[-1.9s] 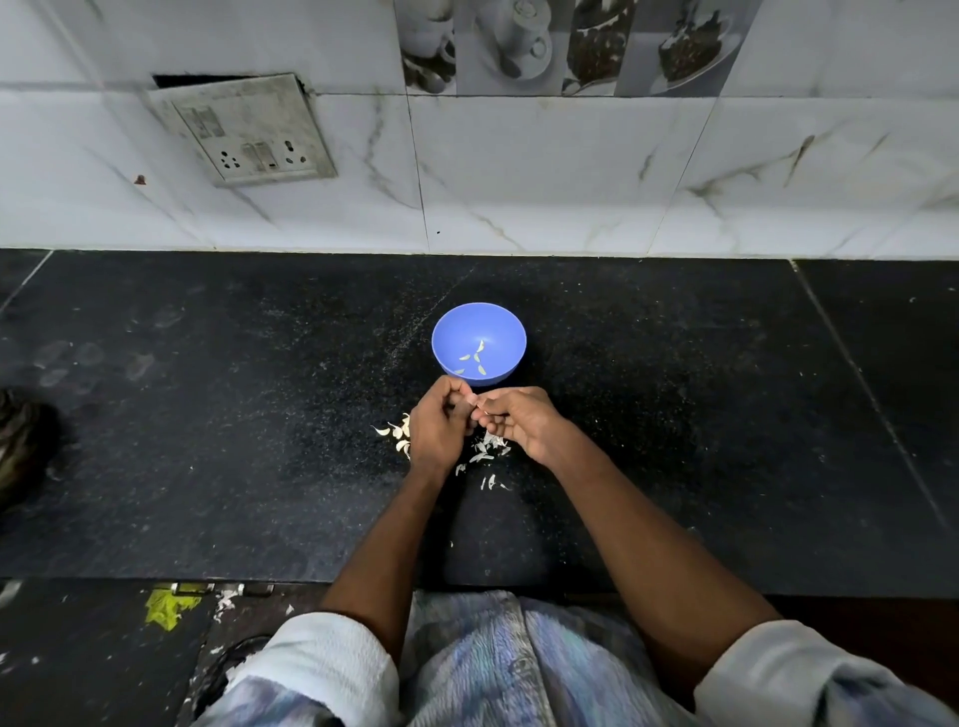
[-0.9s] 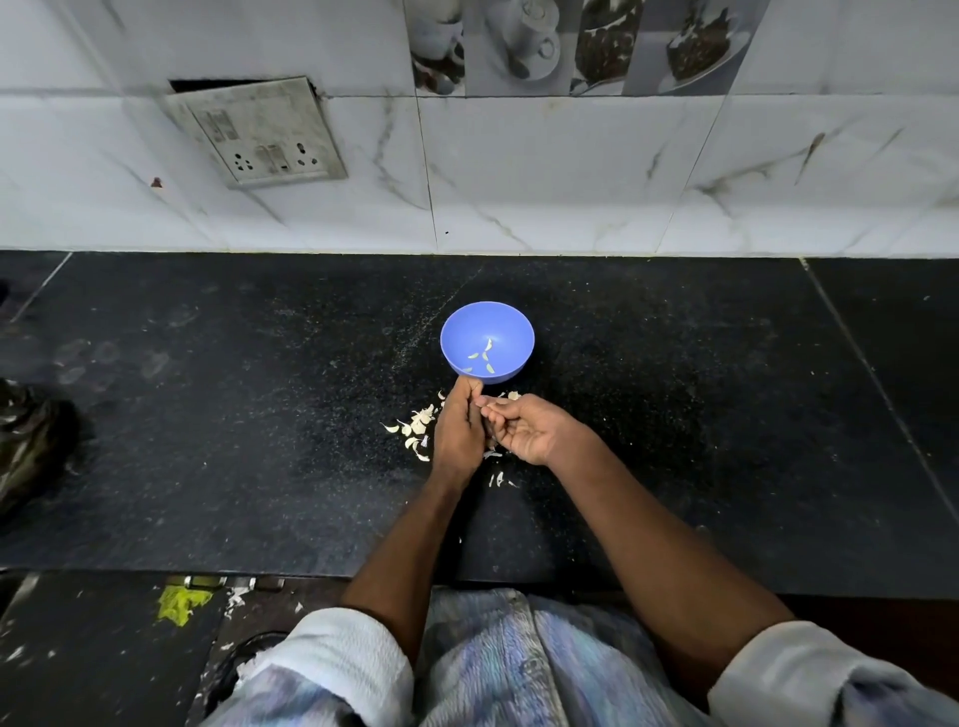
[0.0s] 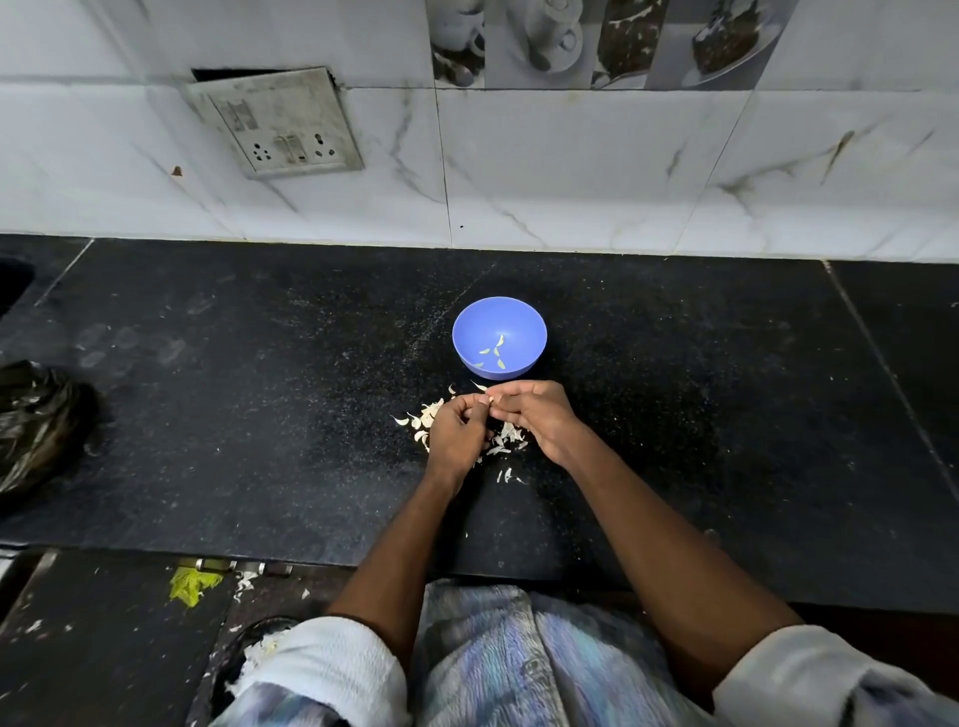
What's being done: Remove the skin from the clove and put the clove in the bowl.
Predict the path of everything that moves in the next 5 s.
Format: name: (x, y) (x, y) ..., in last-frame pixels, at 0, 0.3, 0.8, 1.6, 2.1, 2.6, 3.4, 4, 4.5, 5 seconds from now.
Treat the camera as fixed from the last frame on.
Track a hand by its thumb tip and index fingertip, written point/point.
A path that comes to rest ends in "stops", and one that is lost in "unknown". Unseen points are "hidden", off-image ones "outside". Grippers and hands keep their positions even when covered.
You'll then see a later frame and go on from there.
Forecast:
right hand: (494, 404)/(489, 396) (495, 407)/(493, 398) (504, 410)/(499, 403) (511, 417)/(502, 416) (504, 415)/(500, 412) (498, 408)/(499, 415) (503, 405)/(498, 406) (507, 403)/(501, 405) (506, 405)/(502, 409) (506, 405)/(503, 414)

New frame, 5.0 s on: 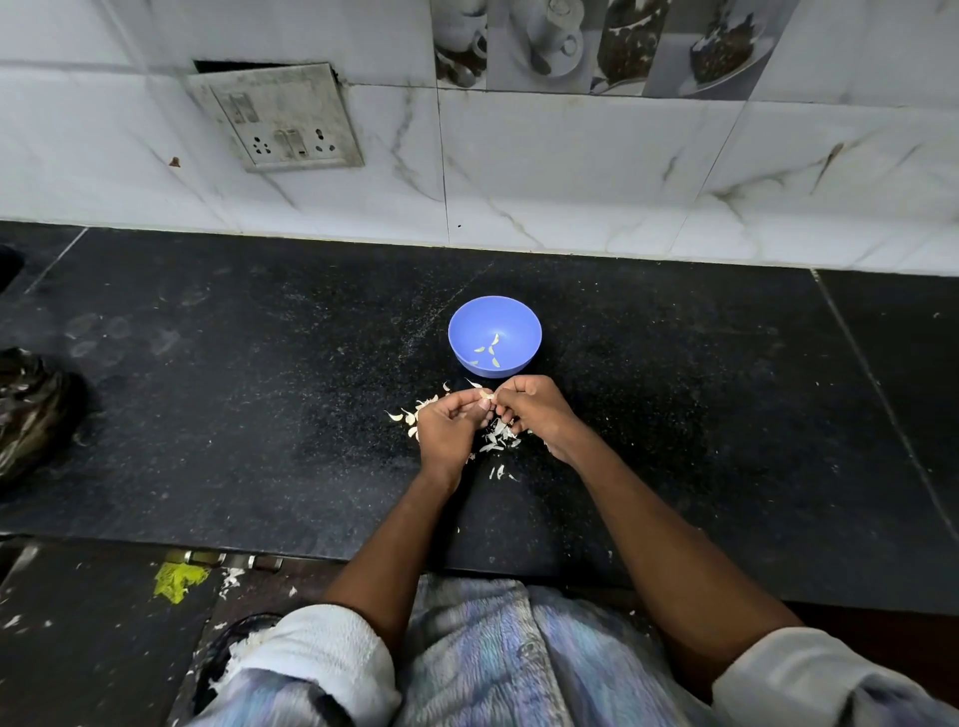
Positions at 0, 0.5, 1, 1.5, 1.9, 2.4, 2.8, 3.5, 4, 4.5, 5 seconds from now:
left hand: (484, 408)/(485, 399) (476, 401)/(478, 395) (483, 406)/(485, 402) (486, 409)/(487, 407) (487, 410)/(489, 406) (487, 423)/(494, 413) (485, 428)/(491, 411) (485, 421)/(485, 402) (474, 414)/(481, 407) (489, 413)/(491, 408) (471, 402)/(473, 400)

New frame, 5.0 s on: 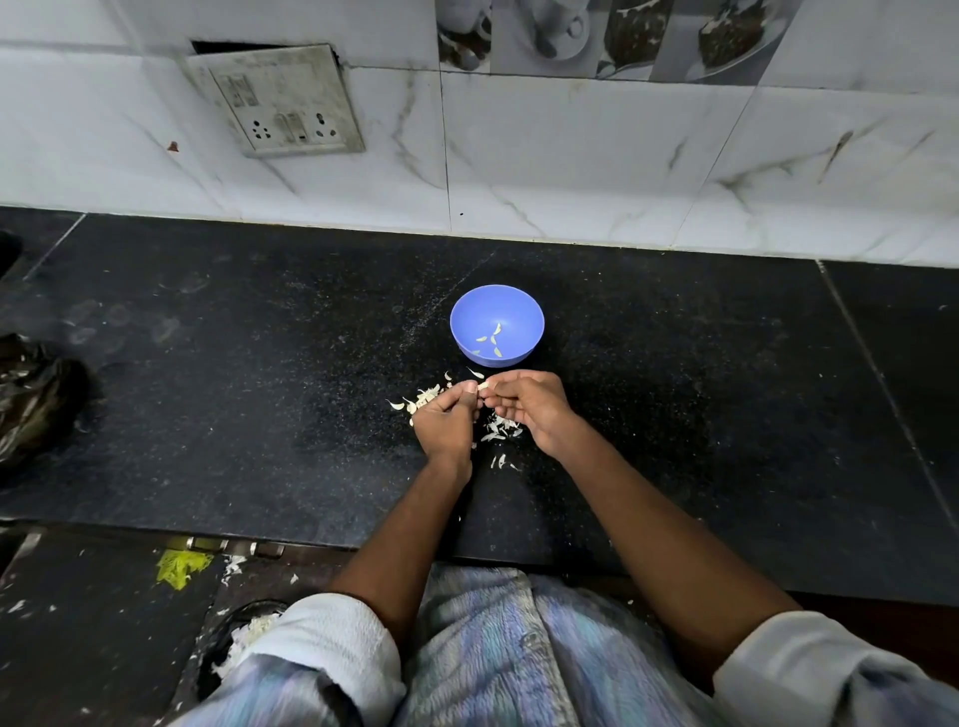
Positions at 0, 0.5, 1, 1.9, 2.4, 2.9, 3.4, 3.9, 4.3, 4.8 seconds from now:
small pale garlic clove: (482, 385) (490, 389) (494, 394) (494, 390) (493, 385) (499, 380) (502, 387) (492, 391) (486, 393) (495, 336)
left hand: (473, 392)/(475, 389) (482, 394)/(485, 394) (481, 400)/(488, 399) (486, 397)/(490, 392) (490, 400)/(495, 395) (483, 395)/(490, 391) (497, 403)/(491, 390) (484, 397)/(489, 394) (479, 389)/(483, 401) (480, 410)/(491, 402)
right hand: (494, 393)/(489, 388) (497, 393)/(493, 390) (499, 403)/(497, 397) (504, 395)/(499, 393) (497, 393)/(496, 388) (506, 386)/(497, 381) (508, 393)/(498, 390) (496, 387)/(497, 402) (490, 394)/(490, 392) (500, 340)/(494, 341)

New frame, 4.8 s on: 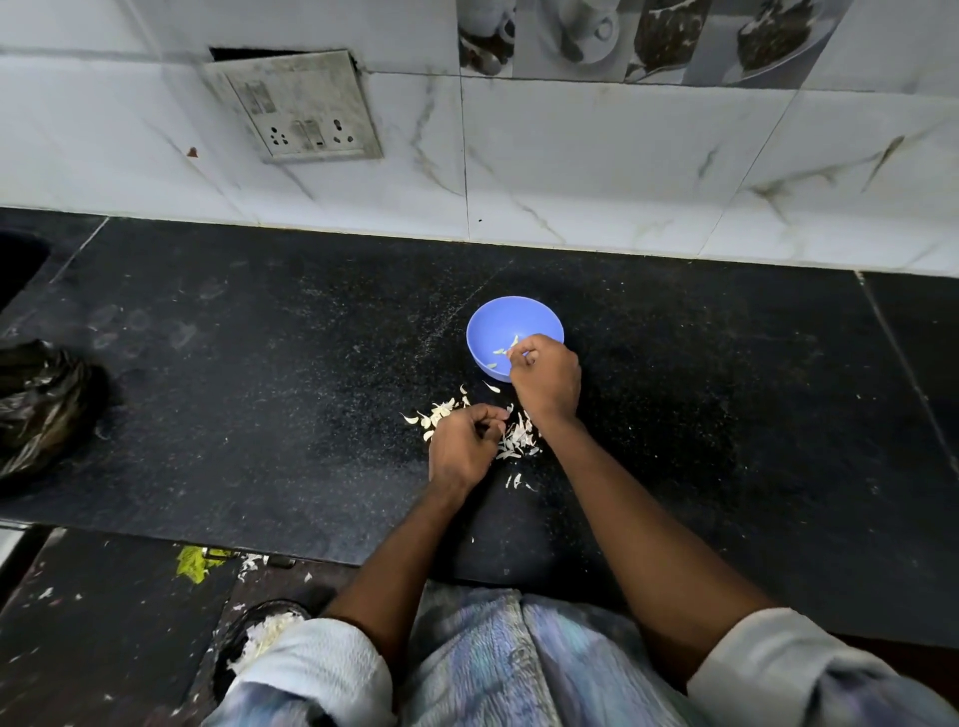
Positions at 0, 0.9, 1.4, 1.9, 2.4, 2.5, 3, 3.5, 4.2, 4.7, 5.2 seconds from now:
garlic clove with papery skin: hidden hidden (454, 407) (453, 413) (485, 408) (490, 410) (507, 421) (502, 414) (510, 406) (514, 406) (513, 413)
left hand: (496, 428)/(507, 419) (412, 438)/(417, 421) (431, 442)/(429, 440) (440, 445)/(432, 449) (471, 419)/(482, 413) (479, 416)/(487, 412) (481, 427)/(493, 422) (492, 420)/(499, 413) (500, 410)/(507, 414) (505, 414)/(511, 413) (503, 419)/(499, 443)
right hand: (517, 357)/(512, 357) (444, 428)/(435, 434) (463, 415)/(453, 407) (463, 424)/(453, 423) (491, 411)/(487, 405) (498, 414)/(492, 407) (527, 431)/(511, 420) (507, 415)/(501, 416) (512, 413)/(515, 400) (514, 412)/(514, 401) (517, 420)/(516, 408)

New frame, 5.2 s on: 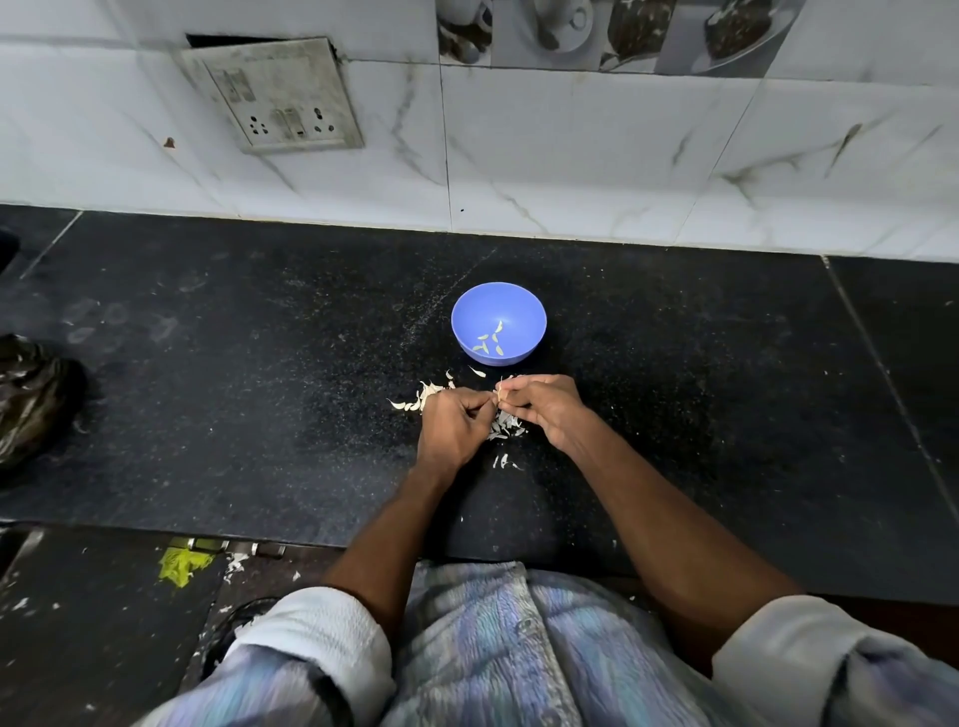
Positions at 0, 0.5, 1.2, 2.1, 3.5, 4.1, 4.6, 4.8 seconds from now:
garlic clove with papery skin: (499, 394) (500, 397) (497, 399) (501, 387) (489, 377) (493, 383) stops
left hand: (489, 400)/(486, 424) (487, 399)/(498, 400) (490, 403)/(496, 405) (501, 392)/(495, 392) (480, 387)/(487, 381) (486, 392)/(492, 392) stops

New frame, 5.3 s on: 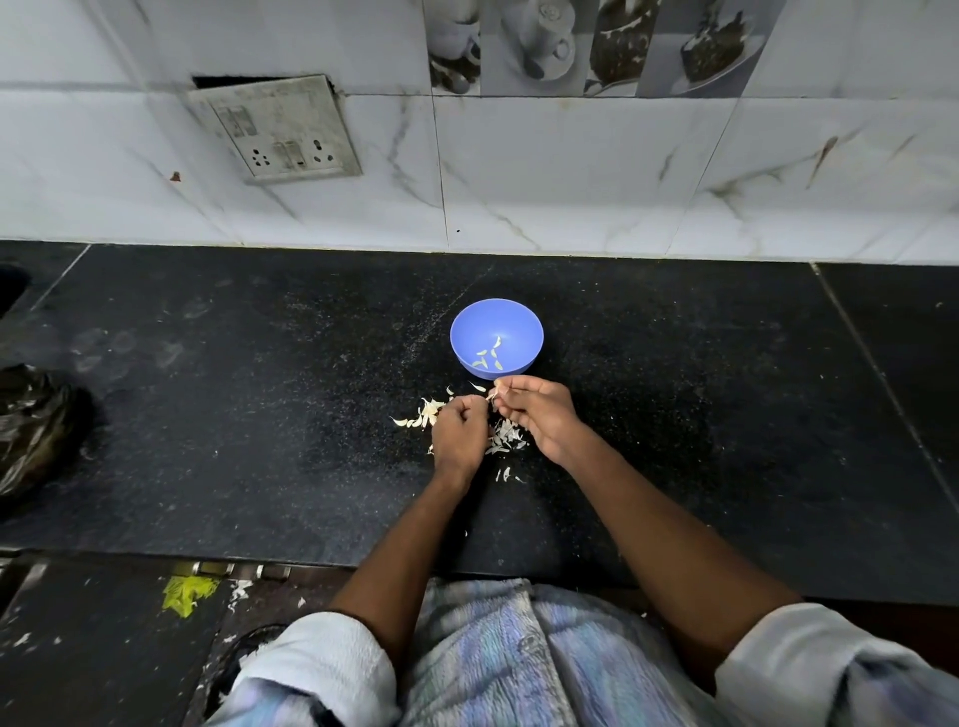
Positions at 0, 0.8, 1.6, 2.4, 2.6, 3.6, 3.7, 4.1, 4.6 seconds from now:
right hand: (496, 393)/(496, 386) (497, 407)/(491, 397) (496, 410)/(491, 403) (496, 402)/(490, 393) (498, 402)/(490, 389) (495, 412)/(490, 397) (495, 410)/(491, 398) (497, 407)/(495, 401) (496, 416)/(495, 414)

